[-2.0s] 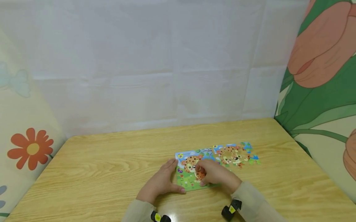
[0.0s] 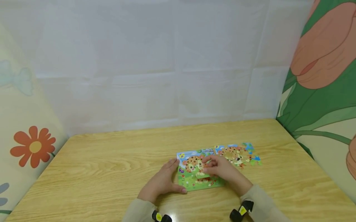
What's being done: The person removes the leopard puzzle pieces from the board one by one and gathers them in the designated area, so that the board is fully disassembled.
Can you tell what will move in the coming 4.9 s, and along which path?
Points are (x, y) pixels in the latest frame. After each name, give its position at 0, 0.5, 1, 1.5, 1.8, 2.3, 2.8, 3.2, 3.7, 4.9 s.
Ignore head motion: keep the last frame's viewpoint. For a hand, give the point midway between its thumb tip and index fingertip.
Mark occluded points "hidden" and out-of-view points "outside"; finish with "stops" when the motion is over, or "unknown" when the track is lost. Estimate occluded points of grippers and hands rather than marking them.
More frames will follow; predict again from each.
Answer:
leopard body puzzle piece: (202, 171) (215, 162) (229, 161) (238, 164) (243, 167) (245, 171) (244, 174) (244, 175) (244, 174) (249, 174)
right hand: (190, 166) (203, 158) (217, 154) (227, 159) (230, 161) (233, 165) (233, 168) (234, 169) (231, 164) (197, 171)

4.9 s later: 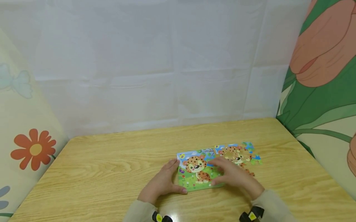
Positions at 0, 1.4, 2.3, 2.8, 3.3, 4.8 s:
green grass corner puzzle piece: (215, 176) (215, 180) (214, 175) (215, 173) (224, 170) (261, 171)
right hand: (197, 171) (198, 175) (199, 171) (200, 165) (210, 161) (243, 162)

